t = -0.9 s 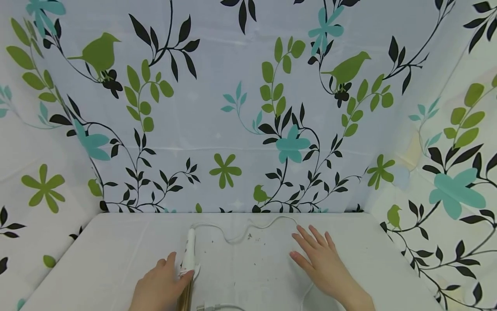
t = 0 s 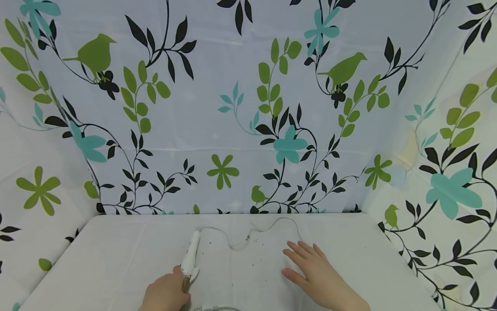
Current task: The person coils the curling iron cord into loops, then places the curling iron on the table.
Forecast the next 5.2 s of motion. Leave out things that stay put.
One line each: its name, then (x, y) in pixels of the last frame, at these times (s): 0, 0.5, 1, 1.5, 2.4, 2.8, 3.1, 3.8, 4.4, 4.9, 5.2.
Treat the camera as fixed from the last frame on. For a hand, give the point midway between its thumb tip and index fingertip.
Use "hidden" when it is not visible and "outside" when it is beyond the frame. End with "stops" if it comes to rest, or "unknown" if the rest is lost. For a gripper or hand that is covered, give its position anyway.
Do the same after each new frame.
white and gold curling iron with cord: (188, 266) (187, 244) (200, 237) (223, 231) (222, 225) (218, 216) (219, 215) (208, 220) (194, 216) (191, 214) (196, 216)
left hand: (181, 289) (175, 254) (183, 252) (198, 238) (187, 223) (181, 212) (184, 210) (180, 214) (164, 211) (163, 212) (169, 212)
right hand: (278, 260) (277, 264) (274, 254) (273, 214) (277, 214) (277, 214) (278, 214) (269, 219) (247, 242) (255, 239) (256, 250)

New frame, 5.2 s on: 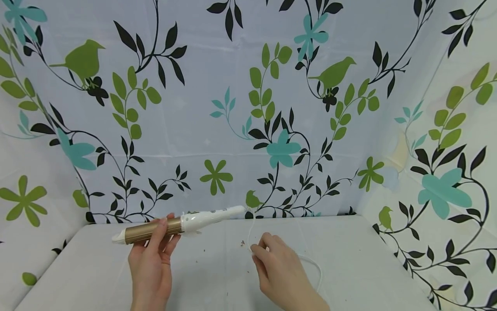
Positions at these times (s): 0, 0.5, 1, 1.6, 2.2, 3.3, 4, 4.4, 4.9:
white and gold curling iron with cord: (188, 223) (203, 233) (208, 236) (207, 237) (203, 235) (198, 230) stops
left hand: (160, 219) (174, 220) (180, 221) (175, 220) (170, 218) (164, 218) (165, 220) (161, 220) (167, 219)
right hand: (250, 256) (244, 252) (254, 239) (263, 227) (259, 224) (248, 239) (242, 241) (241, 244) (247, 243)

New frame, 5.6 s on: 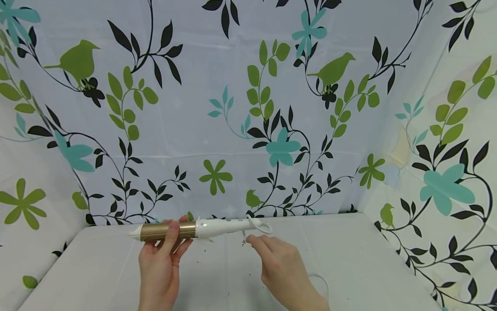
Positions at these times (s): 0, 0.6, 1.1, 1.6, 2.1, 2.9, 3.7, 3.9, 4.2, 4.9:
white and gold curling iron with cord: (202, 228) (206, 229) (209, 233) (209, 233) (210, 234) (213, 243) (215, 248) (213, 247) (209, 243) (205, 239)
left hand: (170, 221) (175, 221) (179, 221) (179, 222) (180, 221) (181, 223) (184, 225) (181, 225) (176, 225) (169, 224)
right hand: (253, 245) (251, 247) (253, 241) (260, 236) (260, 235) (255, 240) (252, 242) (252, 238) (251, 233) (250, 229)

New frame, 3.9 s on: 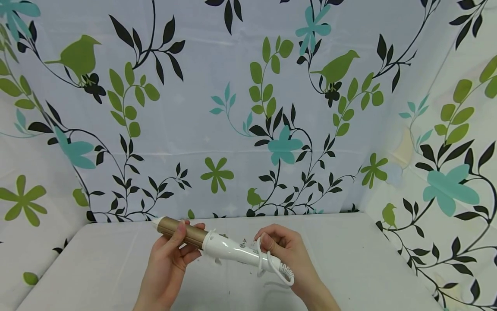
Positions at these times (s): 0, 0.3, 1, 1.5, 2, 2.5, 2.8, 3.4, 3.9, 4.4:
white and gold curling iron with cord: (214, 245) (211, 242) (206, 238) (202, 233) (201, 231) (200, 230) stops
left hand: (182, 223) (177, 224) (171, 222) (167, 220) stops
right hand: (254, 237) (253, 233) (252, 228) (244, 237) (247, 244) (248, 251) (248, 257) (245, 259) (242, 255) (248, 251)

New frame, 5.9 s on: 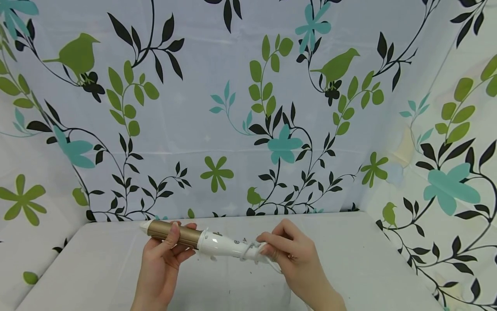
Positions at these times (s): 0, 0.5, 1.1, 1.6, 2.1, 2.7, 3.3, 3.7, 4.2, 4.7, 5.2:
white and gold curling iron with cord: (209, 243) (212, 243) (210, 240) (203, 234) (200, 232) (198, 228) (195, 228) (196, 226) (198, 226) (201, 227) (202, 229)
left hand: (174, 224) (178, 223) (174, 222) (164, 222) (162, 222) (159, 221) (158, 221) (159, 221) (162, 221) (165, 222) (167, 221)
right hand: (255, 246) (257, 236) (248, 228) (243, 242) (241, 246) (245, 242) (242, 249) (247, 253) (240, 247) (240, 249) (246, 243)

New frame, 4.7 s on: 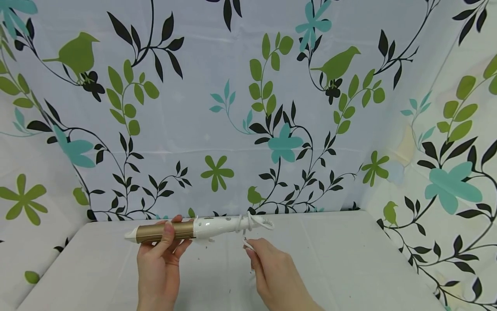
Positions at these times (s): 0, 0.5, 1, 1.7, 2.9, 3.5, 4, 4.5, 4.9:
white and gold curling iron with cord: (201, 227) (203, 229) (210, 234) (215, 241) (211, 240) (207, 235) (207, 234) (206, 233) (202, 231)
left hand: (166, 222) (167, 221) (176, 222) (181, 223) (172, 223) (167, 222) (167, 222) (166, 223) (163, 223)
right hand: (241, 249) (247, 243) (245, 247) (255, 240) (256, 229) (246, 234) (249, 236) (248, 239) (239, 245)

